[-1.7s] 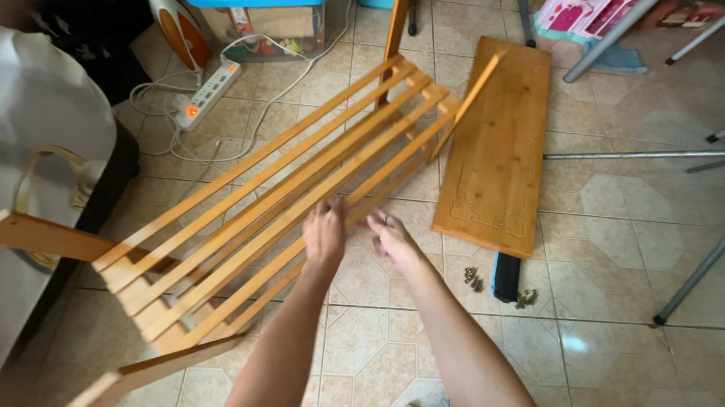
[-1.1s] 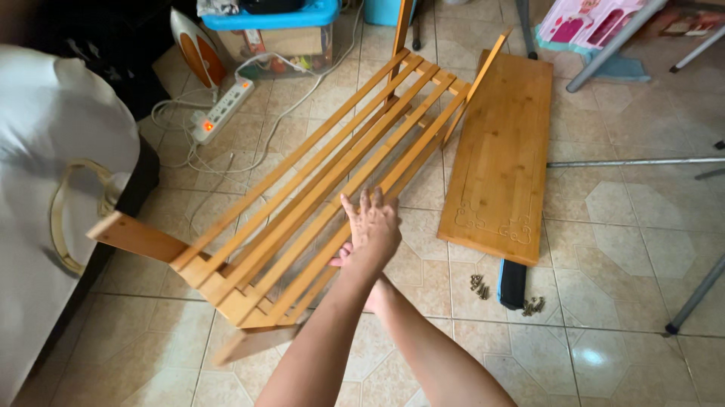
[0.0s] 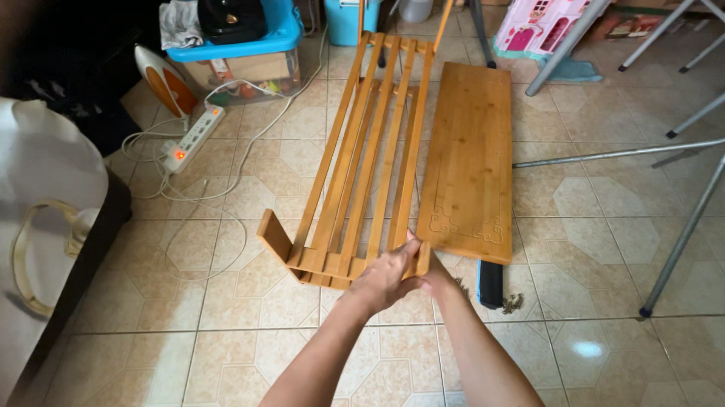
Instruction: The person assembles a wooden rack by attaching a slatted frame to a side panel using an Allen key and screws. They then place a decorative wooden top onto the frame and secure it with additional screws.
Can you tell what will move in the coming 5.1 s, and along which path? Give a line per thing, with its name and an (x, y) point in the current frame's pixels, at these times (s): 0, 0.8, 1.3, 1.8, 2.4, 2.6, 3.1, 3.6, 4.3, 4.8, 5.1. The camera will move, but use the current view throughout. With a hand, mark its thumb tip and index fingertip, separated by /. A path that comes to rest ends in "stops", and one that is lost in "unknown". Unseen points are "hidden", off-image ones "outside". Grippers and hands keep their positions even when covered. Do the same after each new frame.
slatted wooden rack frame: (372, 164) (437, 120) (383, 309) stops
carved wooden top panel: (468, 156) (468, 156) (475, 147) (475, 148) (489, 156) (493, 165) (484, 160) (486, 101) (403, 83) (397, 80) (399, 78)
left hand: (424, 286)/(415, 244) (438, 280)/(413, 217) (437, 267)/(423, 220) (394, 261)/(411, 218) (445, 186)/(440, 204) (446, 191)/(439, 204) (443, 188)/(432, 196) (425, 166)/(408, 167) (337, 169)/(321, 169) (325, 168)/(327, 170) (322, 179)/(330, 178)
right hand: (403, 248)/(406, 232) (453, 243)/(447, 239) (474, 247)/(477, 244) (488, 233)/(475, 243) (490, 254)/(487, 256) (559, 262)/(535, 259) (542, 219)/(532, 219) (554, 202)/(538, 195) (478, 177)/(464, 173) (468, 159)/(460, 155) (467, 164)/(463, 156)

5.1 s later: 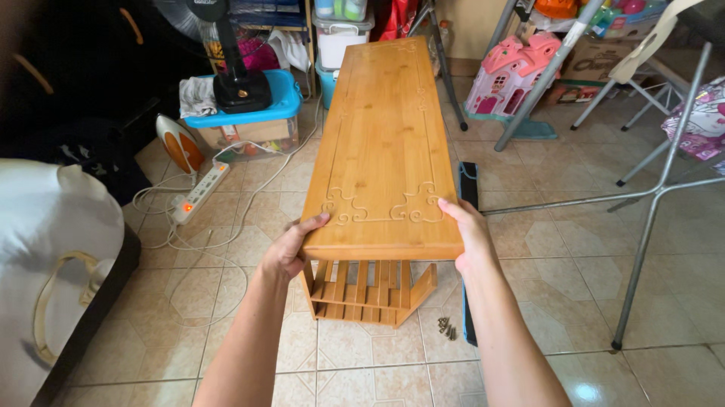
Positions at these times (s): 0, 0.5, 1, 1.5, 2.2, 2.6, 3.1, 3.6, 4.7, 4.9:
slatted wooden rack frame: (362, 286) (362, 286) (362, 286) (362, 286) (362, 286) (364, 299) (355, 297) (336, 299) (375, 273) (311, 299)
carved wooden top panel: (385, 136) (397, 144) (391, 149) (392, 151) (385, 153) (381, 154) (367, 164) (357, 166) (361, 166) (348, 171)
left hand: (324, 216)/(331, 217) (340, 215)/(328, 225) (329, 224)/(317, 227) (330, 231)/(305, 231) (329, 238)/(307, 238) (326, 218)/(295, 229) (303, 211)/(264, 224) (291, 196)/(253, 211) (294, 290)/(263, 282) (373, 324)/(353, 296)
right hand: (443, 200)/(442, 195) (452, 220)/(450, 215) (441, 230)/(444, 228) (439, 242)/(440, 239) (435, 244)/(432, 241) (418, 245)/(411, 245) (389, 257)/(383, 254) (368, 259)/(362, 266) (373, 210)/(370, 212) (377, 211)/(371, 209)

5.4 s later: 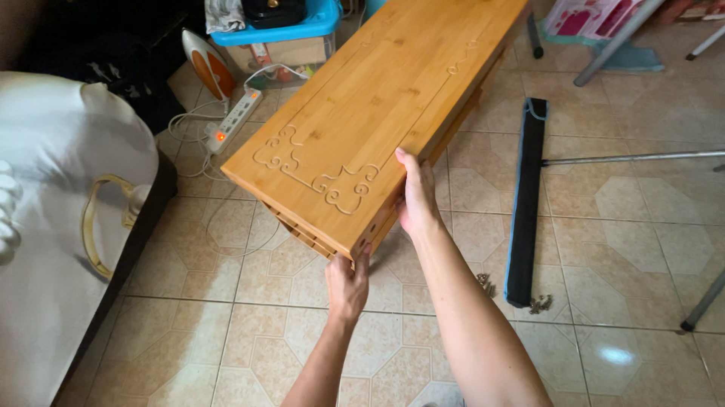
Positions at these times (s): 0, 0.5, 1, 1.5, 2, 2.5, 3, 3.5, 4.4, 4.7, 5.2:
slatted wooden rack frame: (385, 224) (424, 164) (432, 148) (385, 190) (385, 190) (385, 190) (385, 190) hidden hidden hidden hidden
carved wooden top panel: (385, 93) (376, 90) (375, 88) (382, 91) (377, 93) (388, 85) (376, 94) (400, 67) (389, 87) (408, 59) (408, 51)
left hand: (364, 248)/(362, 249) (316, 247)/(245, 230) (250, 191)/(249, 174) (262, 187)/(243, 164) (264, 183)/(241, 157) (266, 172)/(252, 157) (279, 137)/(234, 85) (441, 65)/(427, 30) (460, 35)/(428, 34) (468, 26)/(440, 37) (469, 6)/(437, 33)
right hand: (400, 151)/(393, 149) (360, 159)/(364, 163) (369, 149)/(371, 155) (409, 130)/(418, 134) (413, 131)/(418, 140) (416, 125)/(407, 140) (489, 105)/(481, 125) (533, 92)/(525, 94) (548, 68)/(529, 97) (553, 54)/(538, 77) (549, 60)/(532, 89)

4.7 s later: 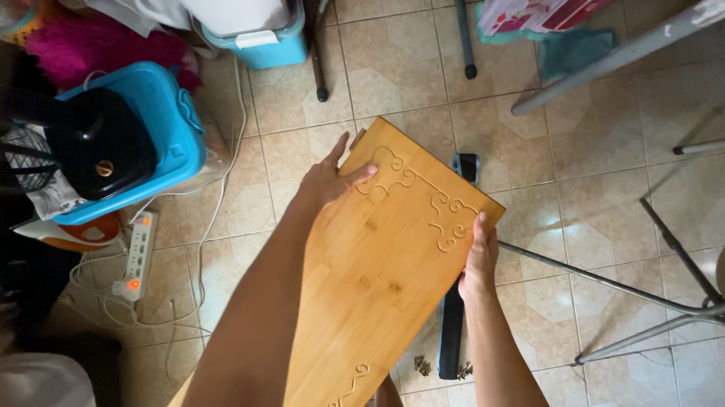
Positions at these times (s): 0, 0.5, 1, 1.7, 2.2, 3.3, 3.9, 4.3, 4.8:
carved wooden top panel: (317, 317) (315, 313) (316, 311) (314, 311) (313, 311) (319, 314) (312, 327) (350, 278) (347, 277)
left hand: (377, 169)/(345, 132) (370, 153)/(340, 145) (364, 145)/(354, 148) (359, 145)/(360, 152) (358, 143)/(362, 154) (357, 152)/(349, 163) (249, 301)/(231, 285) outside/(160, 390) outside
right hand: (483, 214)/(471, 210) (479, 214)/(467, 208) (472, 211)/(464, 207) (469, 213)/(465, 208) (472, 214)/(469, 212) (481, 217)/(466, 209) (404, 306)/(411, 287) (346, 404)/(360, 382) outside

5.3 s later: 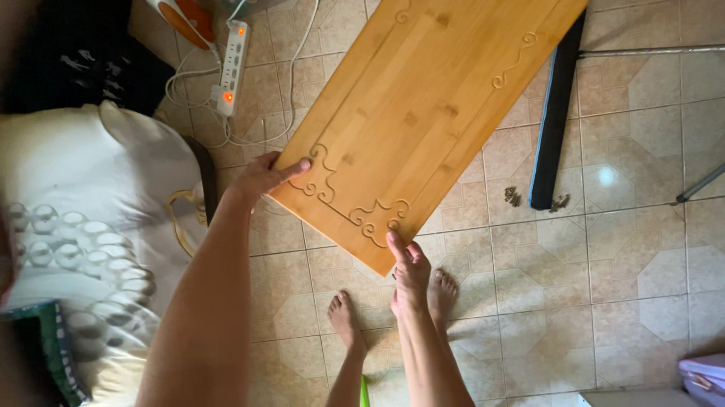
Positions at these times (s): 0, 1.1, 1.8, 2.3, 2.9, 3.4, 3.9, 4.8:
carved wooden top panel: (442, 68) outside outside outside outside outside outside (514, 6)
left hand: (308, 165)/(287, 157) (391, 161)/(390, 106) (397, 127)/(377, 85) outside outside outside (384, 116)/(332, 84) (385, 146)/(323, 118)
right hand: (392, 236)/(393, 233) (467, 151)/(506, 108) (491, 133)/(524, 78) outside outside outside (480, 108)/(479, 111) (459, 196)/(430, 205)

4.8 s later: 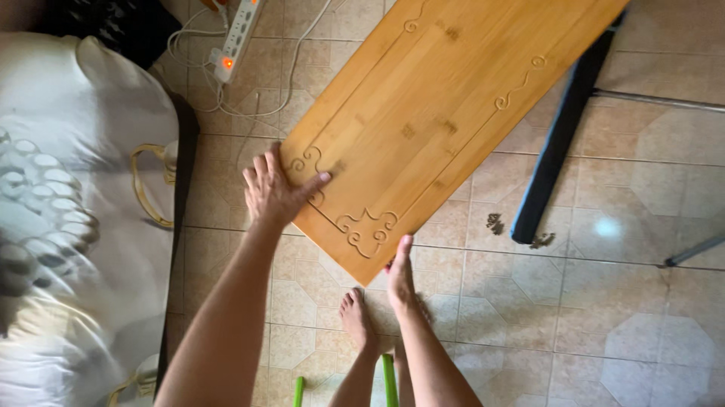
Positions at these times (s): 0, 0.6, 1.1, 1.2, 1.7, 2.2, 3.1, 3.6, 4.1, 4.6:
slatted wooden rack frame: hidden (522, 113) (453, 133) (445, 135) (430, 154) (421, 141) (398, 205) (389, 202) (410, 182) (408, 205)
carved wooden top panel: (464, 62) (436, 63) (358, 104) (351, 112) (329, 133) (325, 128) (334, 152) (338, 160) stops
left hand: (331, 181)/(273, 145) (359, 206)/(300, 189) (322, 202)/(314, 198) (320, 200)/(313, 200) (323, 224)/(349, 220) (334, 226)/(361, 224) (330, 234)/(325, 200) (330, 231)/(323, 198) (328, 231)/(321, 199) (335, 228)/(321, 196)
right hand: (408, 238)/(383, 242) (452, 223)/(439, 240) (369, 203)/(385, 236) (359, 200)/(376, 235) (324, 232)/(356, 254) (328, 243)/(359, 252) (353, 301)/(363, 252) (343, 291)/(353, 257) (366, 276)/(366, 246) (366, 278)/(367, 249)

